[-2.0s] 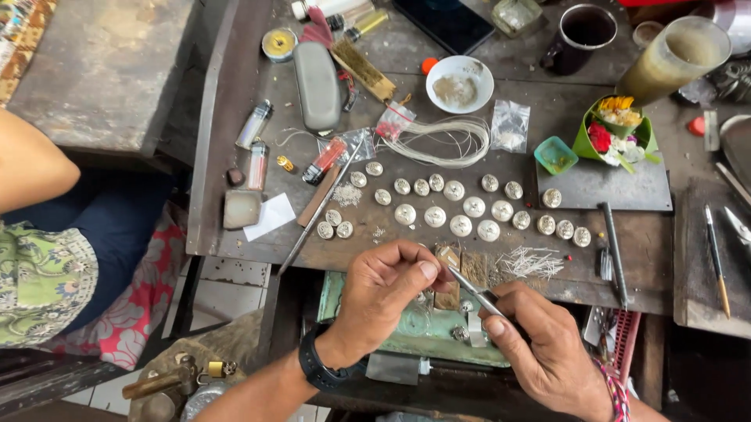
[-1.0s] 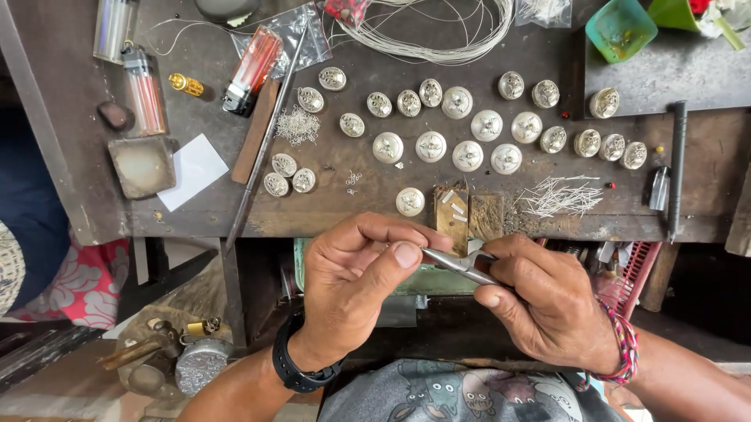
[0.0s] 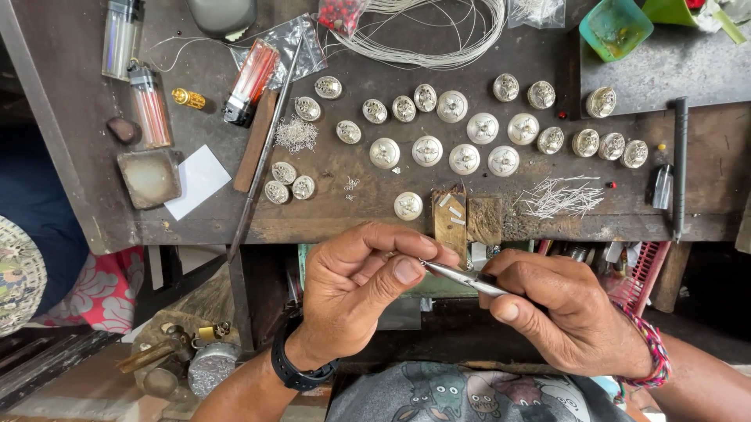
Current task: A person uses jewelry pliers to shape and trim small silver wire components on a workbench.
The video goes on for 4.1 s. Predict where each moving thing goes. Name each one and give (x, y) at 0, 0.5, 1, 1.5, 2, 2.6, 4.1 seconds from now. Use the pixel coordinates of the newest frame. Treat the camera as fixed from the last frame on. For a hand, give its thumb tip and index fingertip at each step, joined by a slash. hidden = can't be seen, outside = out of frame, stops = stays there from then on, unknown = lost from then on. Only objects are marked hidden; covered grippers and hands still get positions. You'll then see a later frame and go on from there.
steel jewelry pliers: (476, 284) (477, 287) (477, 289) (476, 291) (477, 288) (501, 282) (600, 235)
left hand: (418, 266)/(430, 255) (419, 269)/(425, 258) (418, 268)/(425, 257) (417, 269)/(424, 263) (415, 269)/(421, 262) (334, 203)/(341, 198) (498, 304)/(492, 286)
right hand: (502, 304)/(501, 307) (500, 309)/(514, 314) (499, 311)/(503, 313) (496, 310)/(497, 311) (497, 314)/(503, 318) (523, 322)/(521, 328) (612, 266)/(670, 275)

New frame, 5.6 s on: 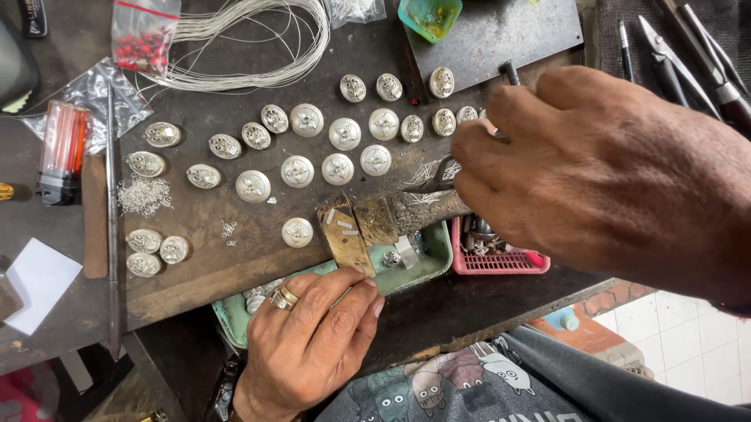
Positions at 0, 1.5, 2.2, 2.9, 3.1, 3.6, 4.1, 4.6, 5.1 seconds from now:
steel jewelry pliers: (499, 136) (400, 368) (439, 351) (359, 318) (351, 328) (356, 328) (362, 327) (357, 329) (362, 325)
left hand: (379, 296)/(369, 287) (375, 326)/(378, 314) (376, 328)/(375, 298) (280, 334)/(288, 315) (270, 340)/(281, 324) (273, 344)/(284, 328) (270, 351)/(282, 332) (278, 342)/(288, 326) (271, 348)/(282, 332)
right hand: (479, 157)/(526, 183) (400, 336)/(424, 328) (388, 316)/(438, 315) (381, 335)/(411, 337) (371, 337)/(406, 346) (371, 333)/(406, 346) (369, 350)/(402, 344) (373, 335)/(412, 346) (364, 351)/(391, 340)

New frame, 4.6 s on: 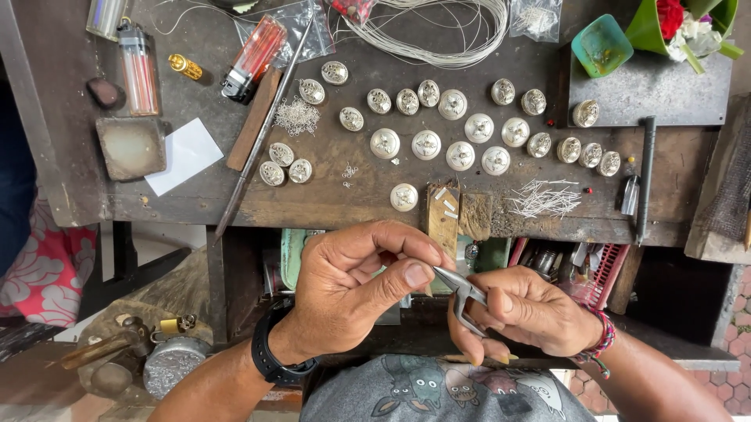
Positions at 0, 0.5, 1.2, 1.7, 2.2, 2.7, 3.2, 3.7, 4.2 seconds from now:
steel jewelry pliers: (467, 292) (471, 291) (470, 284) (478, 290) (468, 283) (474, 291) (470, 274) (464, 268) (472, 274)
small silver wire piece: hidden hidden hidden (438, 274) (434, 259) (438, 272) (432, 255) (429, 247) (431, 254)
left hand: (426, 268)/(433, 260) (424, 270)/(432, 262) (422, 268)/(431, 261) (432, 281)/(437, 269) (432, 278)/(430, 266) (432, 277)/(438, 267) (428, 261)/(435, 245) (429, 257)/(434, 244) (425, 257)/(433, 254)
right hand: (494, 298)/(508, 326) (480, 309)/(484, 316) (497, 303)/(497, 330) (502, 308)/(511, 332) (473, 306)/(481, 293) (505, 304)/(495, 342) (478, 296)/(483, 282) (466, 291)/(479, 275) (490, 295)/(495, 294)

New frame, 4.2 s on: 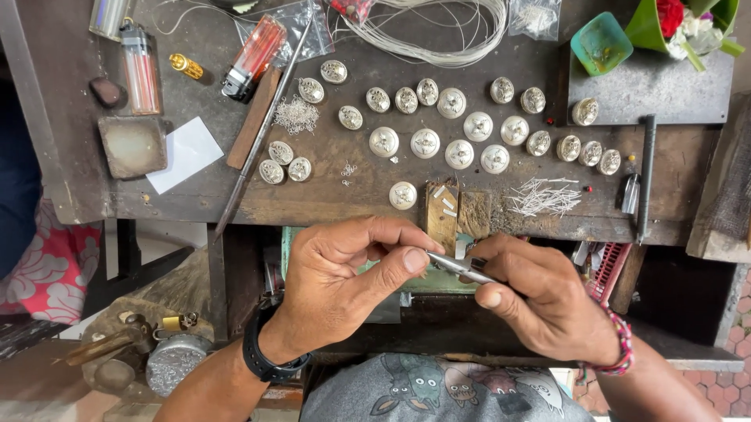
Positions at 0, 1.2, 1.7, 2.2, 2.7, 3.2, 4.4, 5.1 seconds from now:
steel jewelry pliers: (469, 272) (492, 275) (478, 276) (473, 280) (472, 279) (472, 271) (467, 270) (456, 279)
small silver wire piece: (427, 252) (445, 261) (434, 252) (429, 256) (429, 257) (429, 250) hidden hidden
left hand: (420, 254)/(429, 252) (442, 266)/(455, 251) (434, 258)/(442, 248) (425, 249)/(441, 251) (424, 250)/(440, 247) (423, 251)/(436, 245) (423, 247)/(427, 245) (411, 247)/(426, 248)
right hand: (487, 294)/(492, 292) (513, 297)/(518, 296) (495, 293)/(500, 296) (491, 298)/(498, 301) (488, 297)/(493, 299) (486, 293)/(496, 296) (476, 291)/(481, 285) (478, 296)/(446, 321)

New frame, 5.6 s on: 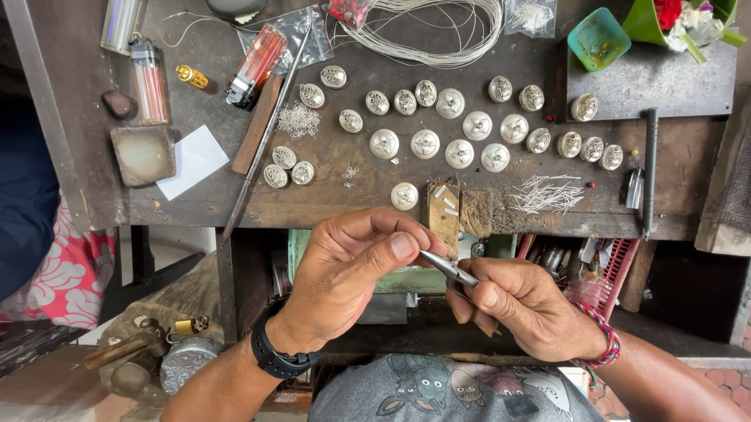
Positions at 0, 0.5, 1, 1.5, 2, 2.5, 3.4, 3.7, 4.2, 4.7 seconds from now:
steel jewelry pliers: (460, 275) (470, 281) (468, 281) (465, 282) (458, 281) (461, 284) (463, 260) (464, 263) stops
left hand: (412, 241)/(425, 244) (417, 248)/(425, 231) (420, 248)/(425, 238) (417, 248)/(423, 243) (411, 244)/(415, 238) (410, 264)/(421, 233) (417, 241)/(432, 237) (417, 244)/(431, 239) (414, 234)/(430, 240) (416, 242)/(422, 243)
right hand: (481, 291)/(468, 322) (503, 293)/(515, 325) (500, 291)/(511, 326) (495, 294)/(512, 319) (480, 298)/(499, 319) (485, 302)/(492, 333) (477, 287)/(474, 273) (476, 288)/(479, 280) (476, 284)/(483, 294) (480, 286)/(482, 295)

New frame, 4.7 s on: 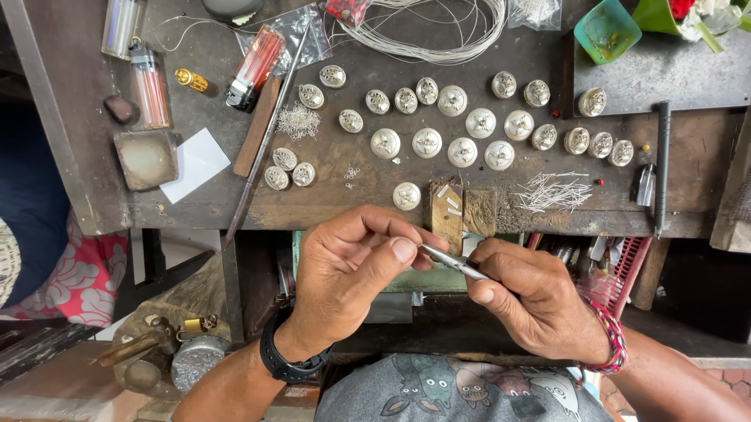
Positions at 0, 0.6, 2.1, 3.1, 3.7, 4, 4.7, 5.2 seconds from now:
steel jewelry pliers: (466, 268) (461, 260) (471, 280) (465, 269) (498, 273) (516, 268) (608, 223) (587, 230)
left hand: (411, 245)/(418, 246) (413, 242)/(420, 243) (428, 258)/(428, 243) (403, 242)/(392, 227) (338, 194)/(339, 173) (335, 190)/(337, 172) (503, 293)/(494, 276) (488, 270)/(480, 259)
right hand: (479, 289)/(482, 297) (475, 284)/(478, 270) (481, 297)/(490, 303) (480, 296)/(486, 295) (510, 304)/(517, 302) (528, 298)/(532, 300) (633, 256)/(671, 263) (613, 266)/(653, 263)

